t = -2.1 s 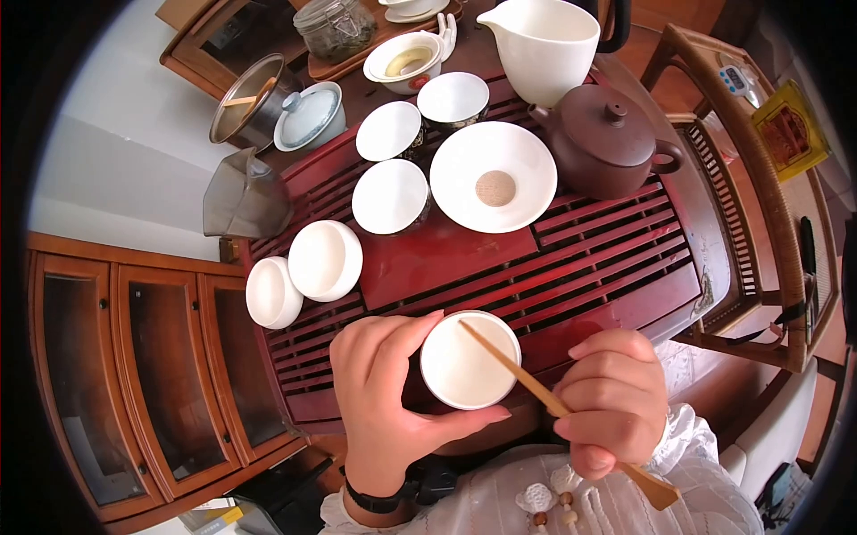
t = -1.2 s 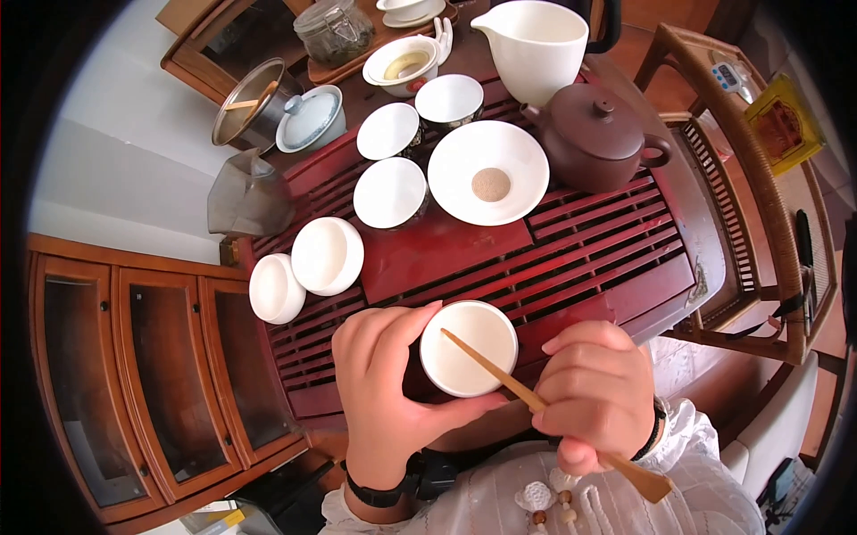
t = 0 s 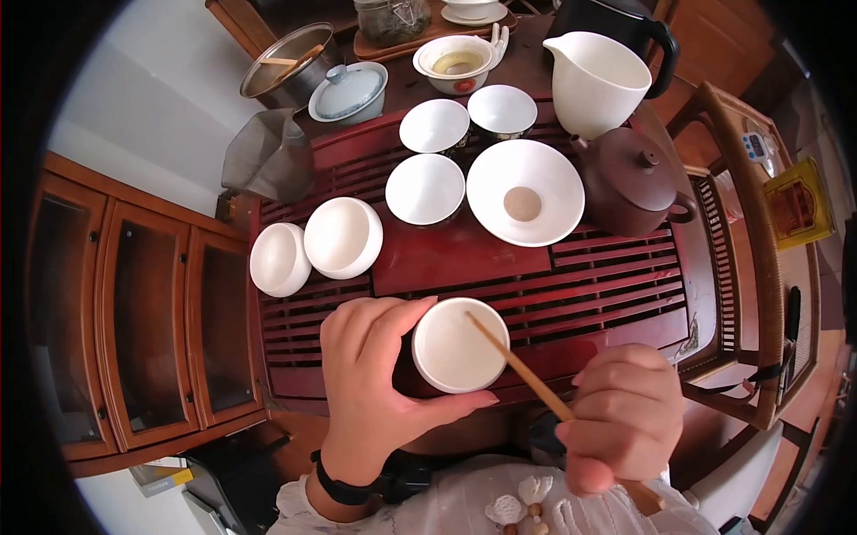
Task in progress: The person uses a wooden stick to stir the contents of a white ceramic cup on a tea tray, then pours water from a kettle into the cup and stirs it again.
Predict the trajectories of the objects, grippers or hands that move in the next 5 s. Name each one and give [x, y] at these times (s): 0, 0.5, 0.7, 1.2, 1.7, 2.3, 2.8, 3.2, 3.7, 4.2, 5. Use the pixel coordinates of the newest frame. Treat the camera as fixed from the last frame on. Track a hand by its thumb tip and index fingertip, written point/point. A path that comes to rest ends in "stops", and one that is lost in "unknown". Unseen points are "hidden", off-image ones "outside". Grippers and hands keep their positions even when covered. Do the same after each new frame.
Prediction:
wooden stirring stick: [556, 405] [484, 432] [534, 414] [515, 418] [547, 408] [544, 411] [518, 424] [538, 407] [513, 422] [550, 404] [518, 415]
right hand: [537, 494]/[563, 427] [480, 509]/[500, 468] [504, 488]/[536, 452] [470, 477]/[519, 446] [495, 469]/[543, 435] [497, 469]/[536, 438] [483, 476]/[534, 442] [496, 467]/[541, 434] [479, 480]/[521, 439] [501, 462]/[534, 424] [482, 460]/[523, 430]

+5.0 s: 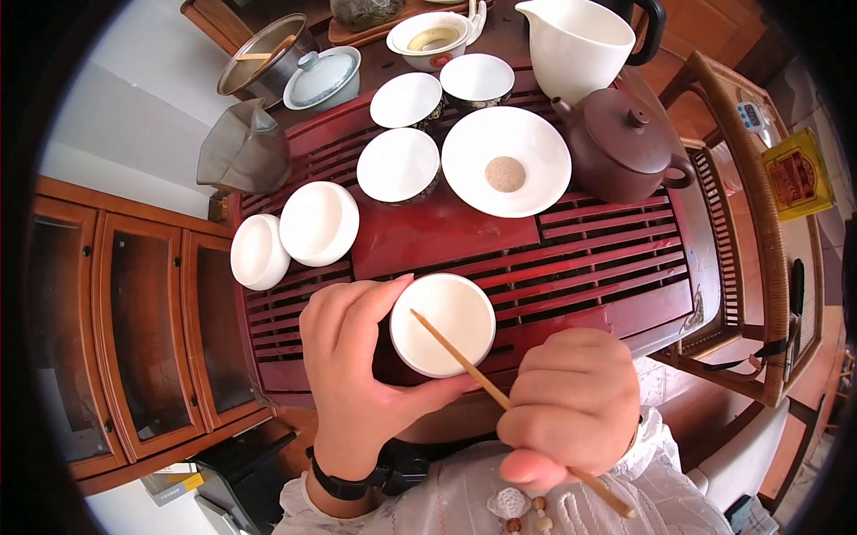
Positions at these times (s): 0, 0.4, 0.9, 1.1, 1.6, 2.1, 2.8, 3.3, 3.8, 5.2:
wooden stirring stick: [508, 404] [537, 383] [526, 379] [524, 383] [510, 392] [505, 401] [505, 397] stops
right hand: [470, 455]/[515, 421] [488, 438]/[528, 411] [489, 419]/[531, 395] [492, 436]/[523, 399] [485, 481]/[509, 408] [487, 511]/[505, 419] [520, 514]/[509, 421] [507, 488]/[516, 421] [523, 502]/[516, 420] [520, 512]/[515, 423]

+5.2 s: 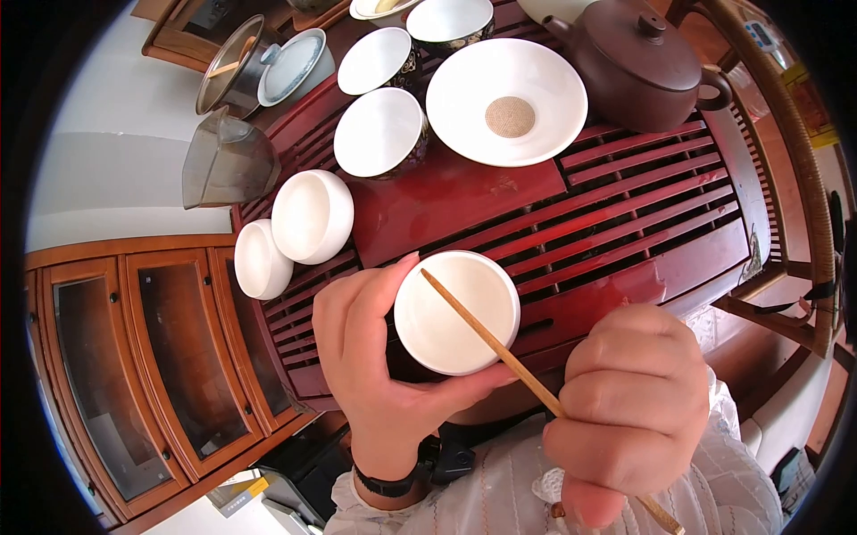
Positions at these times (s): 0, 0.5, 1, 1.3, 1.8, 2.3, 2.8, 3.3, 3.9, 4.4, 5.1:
wooden stirring stick: [545, 396] [550, 397] [549, 398] [545, 395] [544, 400] [546, 392] [534, 401] [548, 394] [535, 401] [568, 383] [591, 374]
right hand: outside/[553, 428] outside/[557, 429] [542, 524]/[550, 419] [538, 527]/[546, 419] [538, 528]/[550, 424] [537, 512]/[549, 416] [522, 525]/[542, 424] [511, 510]/[552, 417] [501, 515]/[551, 421] [546, 466]/[571, 400] [605, 446]/[591, 393]

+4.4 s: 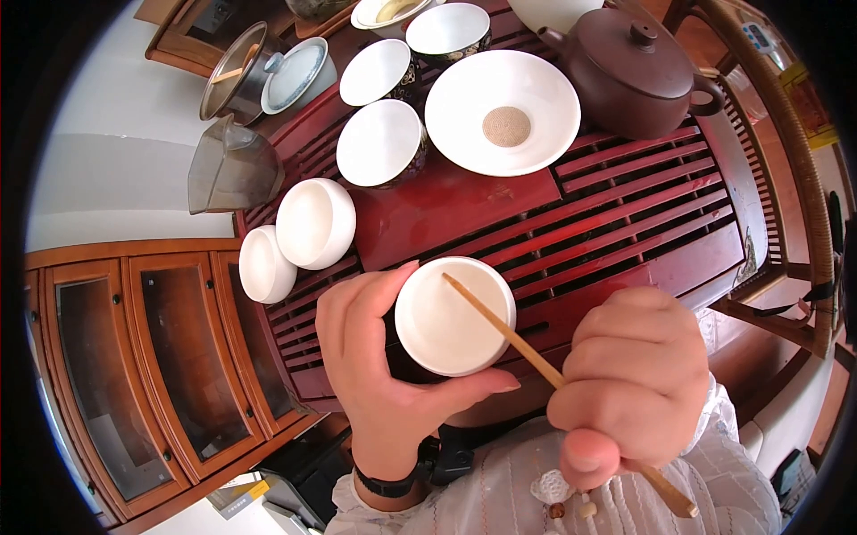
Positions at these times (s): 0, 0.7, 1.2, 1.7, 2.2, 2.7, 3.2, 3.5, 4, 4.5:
wooden stirring stick: [558, 383] [580, 374] [594, 367] [543, 392] [556, 385] [536, 394] [543, 393] [539, 391] [543, 390] [547, 389]
right hand: [536, 461]/[563, 400] [591, 442]/[582, 393] [622, 439]/[592, 388] [514, 502]/[542, 407] [522, 493]/[555, 402] [515, 513]/[544, 407] [527, 518]/[546, 411] [528, 512]/[541, 409] unknown

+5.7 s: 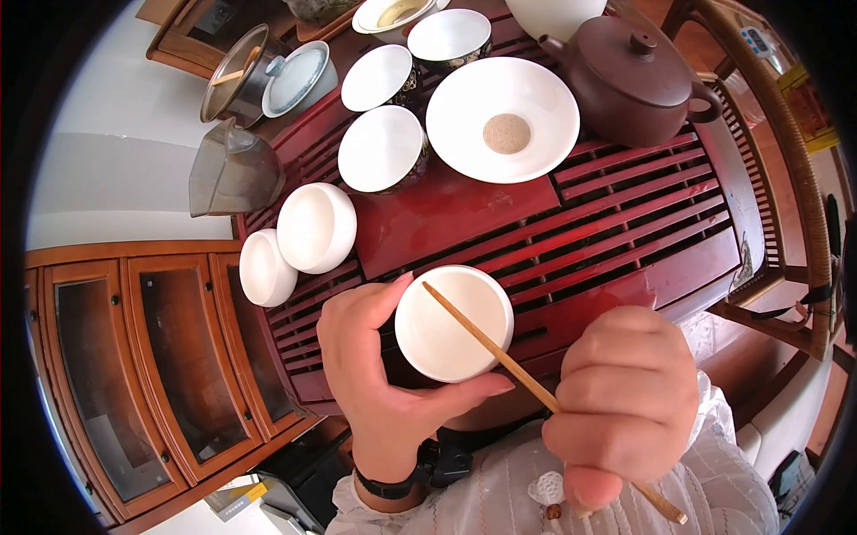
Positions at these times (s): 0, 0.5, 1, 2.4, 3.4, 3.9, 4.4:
wooden stirring stick: [545, 396] [547, 395] [546, 394] [549, 392] [560, 392] [571, 393] [562, 400]
right hand: [553, 507]/[550, 419] [552, 508]/[549, 416] [561, 507]/[551, 420] [545, 492]/[546, 411] [572, 490]/[565, 412] [582, 496]/[574, 419] [574, 526]/[565, 428]

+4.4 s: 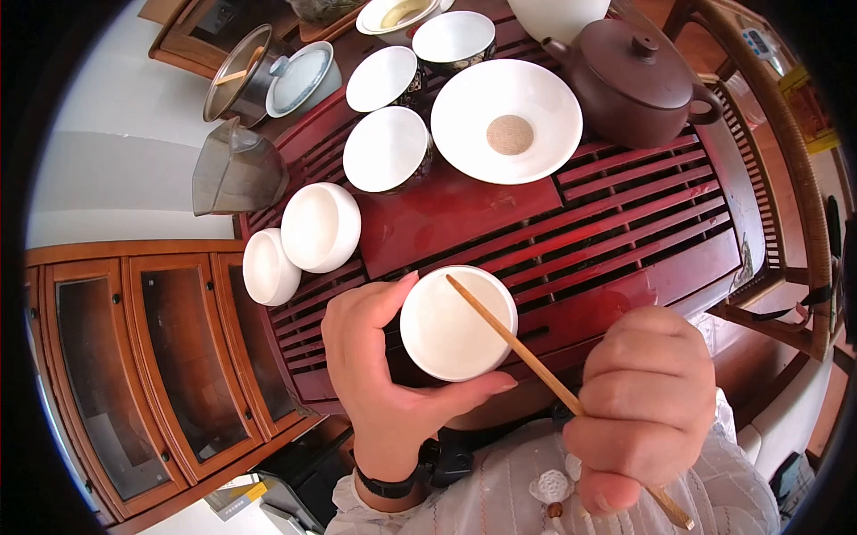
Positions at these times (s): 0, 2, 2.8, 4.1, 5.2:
right hand: [578, 522]/[568, 426] [573, 518]/[570, 424] [578, 511]/[574, 421] [565, 516]/[567, 428] [549, 520]/[560, 431]

